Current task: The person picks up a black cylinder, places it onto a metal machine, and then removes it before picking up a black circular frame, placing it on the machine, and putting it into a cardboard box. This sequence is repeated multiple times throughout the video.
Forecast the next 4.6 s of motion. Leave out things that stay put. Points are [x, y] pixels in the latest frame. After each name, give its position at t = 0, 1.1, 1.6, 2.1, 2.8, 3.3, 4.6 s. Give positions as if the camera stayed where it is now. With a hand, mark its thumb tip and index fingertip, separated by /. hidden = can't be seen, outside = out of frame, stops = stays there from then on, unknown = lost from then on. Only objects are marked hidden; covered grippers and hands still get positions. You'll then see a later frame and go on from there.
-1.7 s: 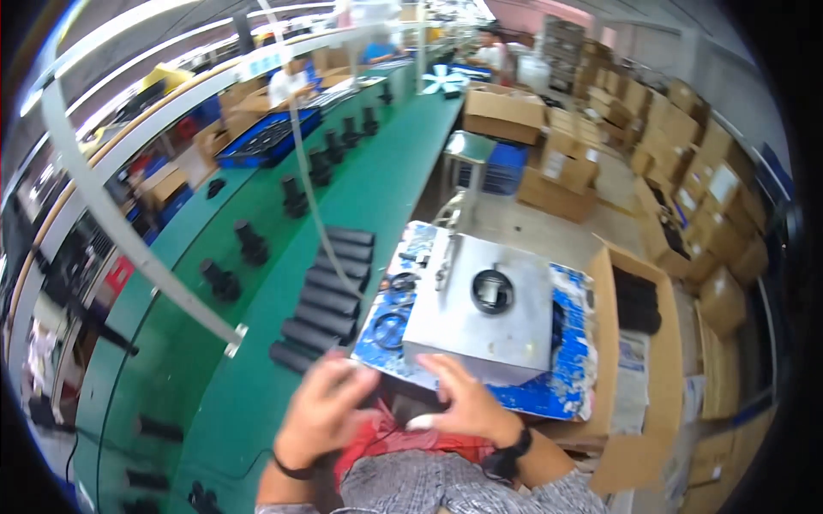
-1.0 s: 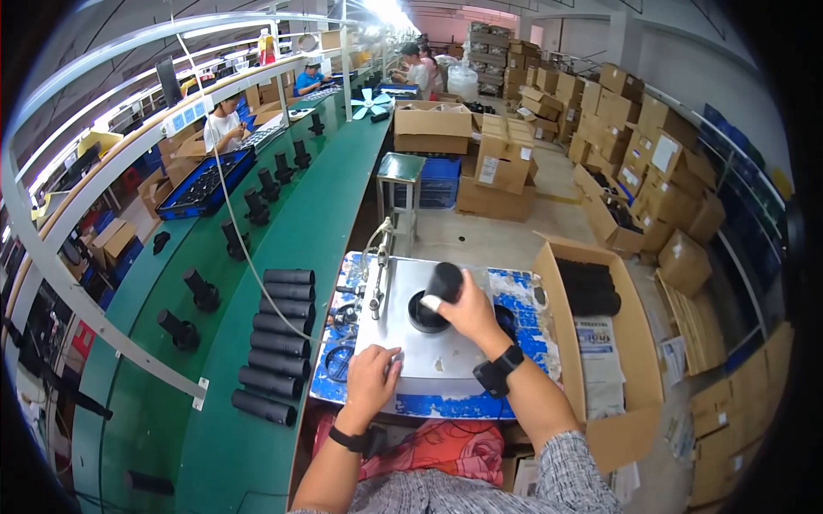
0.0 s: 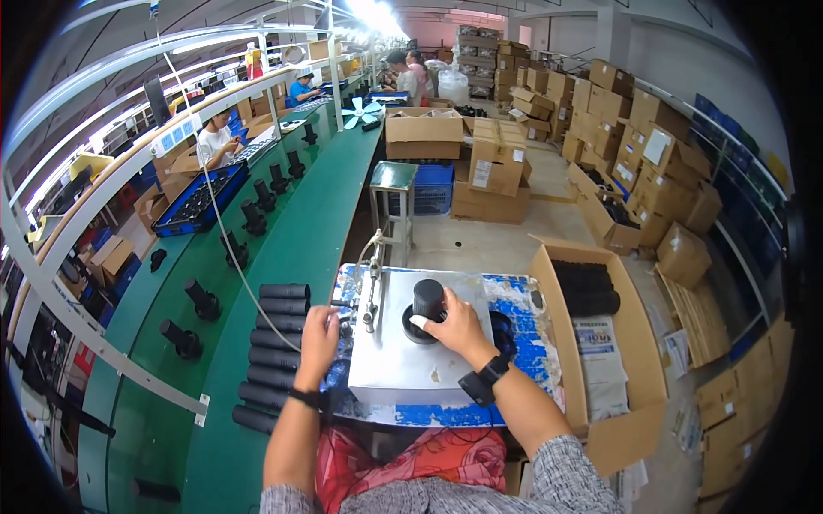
black plastic cylinder: [427, 303] [319, 450] [145, 403] hidden hidden [166, 368] [166, 368]
black circular frame: [420, 326] hidden [154, 409] hidden hidden hidden [179, 372]
black circular frame: hidden hidden hidden [499, 336] [502, 314] [441, 446] [417, 347]
left hand: [337, 319]/[338, 313] [360, 453]/[312, 422] [147, 399]/[130, 393] [150, 391]/[134, 381] [361, 441]/[358, 423] [433, 447]/[437, 423] [411, 356]/[396, 342]
right hand: [421, 322]/[436, 295] [344, 454]/[324, 421] [439, 441]/[436, 427] [512, 388]/[516, 378] [511, 351]/[518, 346] [457, 413]/[451, 398] [423, 357]/[440, 333]

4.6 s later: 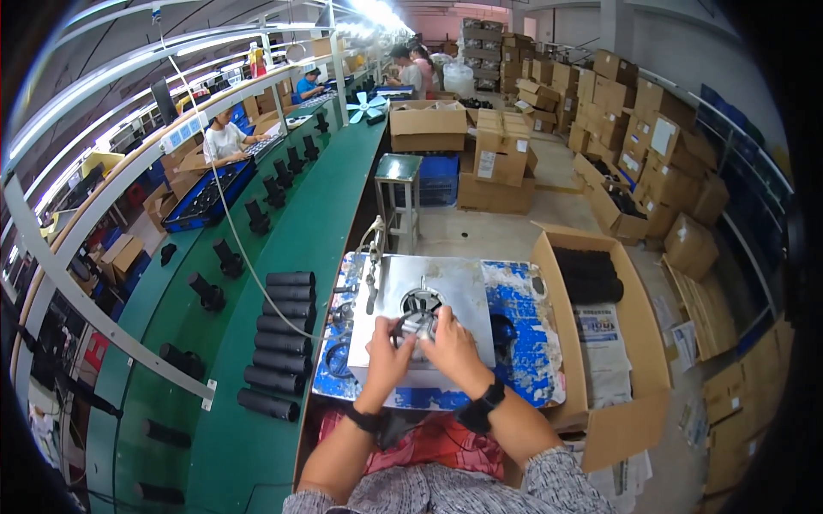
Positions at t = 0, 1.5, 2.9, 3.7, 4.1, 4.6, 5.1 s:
black plastic cylinder: [167, 433] [167, 433] [167, 433] [168, 410] [254, 395] [454, 275] [418, 282]
black circular frame: [415, 328] [421, 305] [408, 305] [419, 306] stops
left hand: [410, 337]/[395, 323] [335, 290]/[333, 277] [409, 324]/[412, 312] [172, 406]/[153, 391] [300, 407]/[265, 367] [399, 358]/[394, 344] [395, 362]/[393, 353]
right hand: [421, 338]/[438, 315] [416, 329]/[434, 286] [423, 299]/[427, 283] [464, 356]/[464, 350] [366, 426]/[357, 388] [452, 274]/[461, 259] [413, 299]/[436, 270]

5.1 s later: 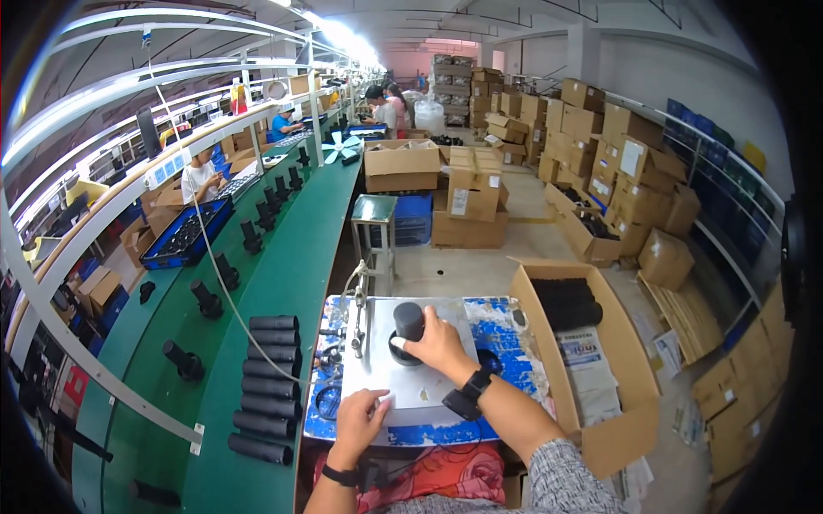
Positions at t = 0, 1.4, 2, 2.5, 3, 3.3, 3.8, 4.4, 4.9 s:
black plastic cylinder: [409, 325] [413, 328] [382, 405] [188, 479] [164, 429] [157, 411] [170, 381] stops
black circular frame: [406, 350] [406, 350] [368, 407] [216, 488] [183, 438] [173, 420] [185, 393] stops
black circular frame: [487, 362] [487, 362] [487, 362] hidden hidden hidden [481, 367] [445, 385] [398, 405]
left hand: [389, 403]/[386, 394] [325, 342]/[324, 336] [327, 454]/[319, 442] [217, 474]/[186, 465] [147, 402]/[134, 398] [137, 414]/[128, 402] [298, 462]/[297, 455] [435, 446]/[433, 434] [399, 414]/[387, 402]
right hand: [402, 341]/[423, 312] [401, 346]/[416, 323] [374, 436]/[373, 387] [392, 412]/[387, 405] [401, 409]/[400, 405] [383, 413]/[382, 407] [494, 358]/[500, 356] [442, 425]/[432, 419] [421, 404]/[416, 385]

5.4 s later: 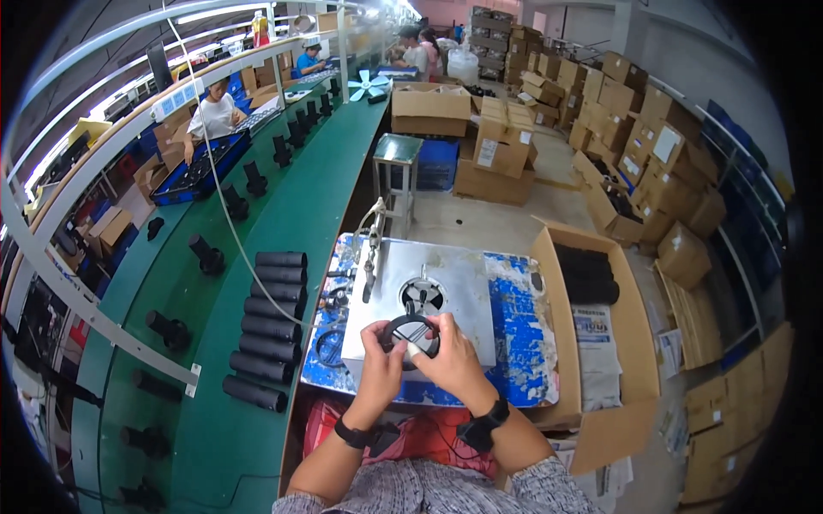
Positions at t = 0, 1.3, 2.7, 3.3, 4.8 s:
black plastic cylinder: [158, 384] [158, 384] hidden hidden [415, 303]
black circular frame: [411, 338] [422, 295] [419, 292] [413, 295] hidden
left hand: [404, 342]/[389, 326] [411, 287]/[404, 282] [411, 316]/[415, 303] [412, 315]/[420, 305] [388, 336]/[392, 309]
right hand: [416, 346]/[433, 320] [423, 315]/[432, 274] [424, 286]/[429, 271] [427, 283]/[430, 277] [396, 330]/[407, 292]

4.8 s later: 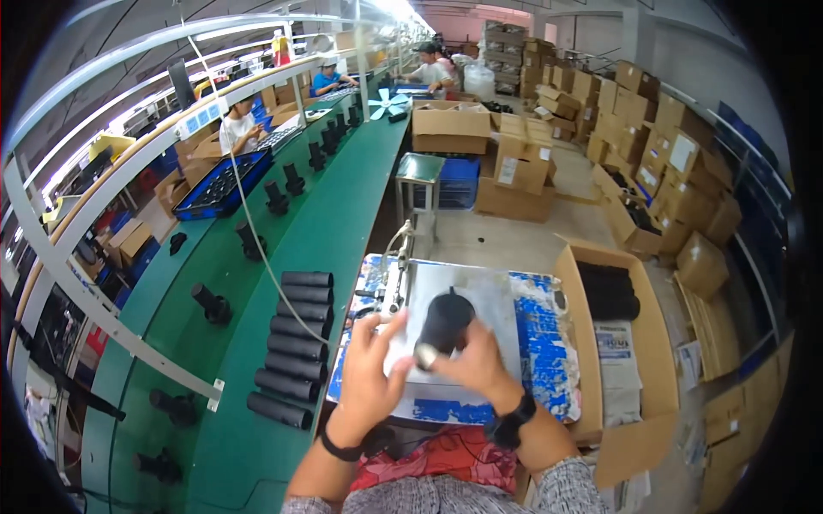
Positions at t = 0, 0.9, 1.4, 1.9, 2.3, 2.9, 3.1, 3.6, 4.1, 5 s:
black plastic cylinder: [445, 324] [460, 295] [456, 294] [459, 298] [455, 296] [465, 283] [549, 275] [231, 329] [206, 320] [395, 218]
black circular frame: hidden [450, 319] [450, 319] [450, 319] [450, 319] [450, 304] [487, 279] [278, 319] [220, 327] [401, 233]
left hand: [423, 358]/[427, 332] [421, 363]/[422, 360] [421, 362]/[422, 360] [411, 353]/[413, 346] [371, 290]/[369, 285] [357, 315]/[350, 295] [367, 409]/[353, 386] [258, 335]/[228, 312] [209, 312]/[194, 303] [483, 374]/[491, 347]
right hand: [429, 352]/[440, 315] [451, 314]/[474, 280] [448, 315]/[464, 283] [450, 317]/[469, 292] [447, 315]/[465, 292] [471, 294]/[489, 272] [497, 302]/[510, 257] [416, 379]/[415, 356] [421, 376]/[419, 363] [600, 360]/[600, 353]

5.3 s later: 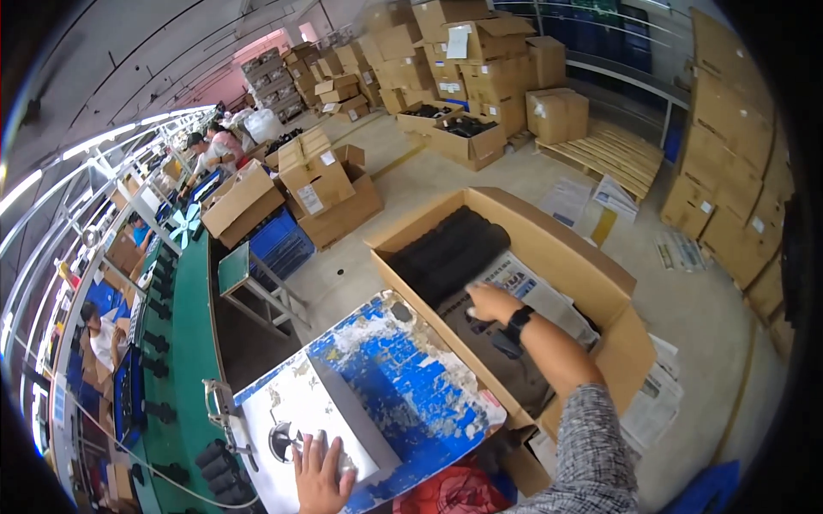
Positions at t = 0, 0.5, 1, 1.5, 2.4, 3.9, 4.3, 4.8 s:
stack of black circular frames: [465, 265] [455, 273] [474, 278] [481, 281] [486, 286] [367, 372] stops
right hand: [478, 309]/[476, 296] [451, 264]/[448, 245] [479, 288]/[478, 265] [498, 276]/[505, 267] [501, 293]/[503, 282] [393, 373]/[358, 364] [499, 265]/[500, 253] [485, 286]/[513, 261]

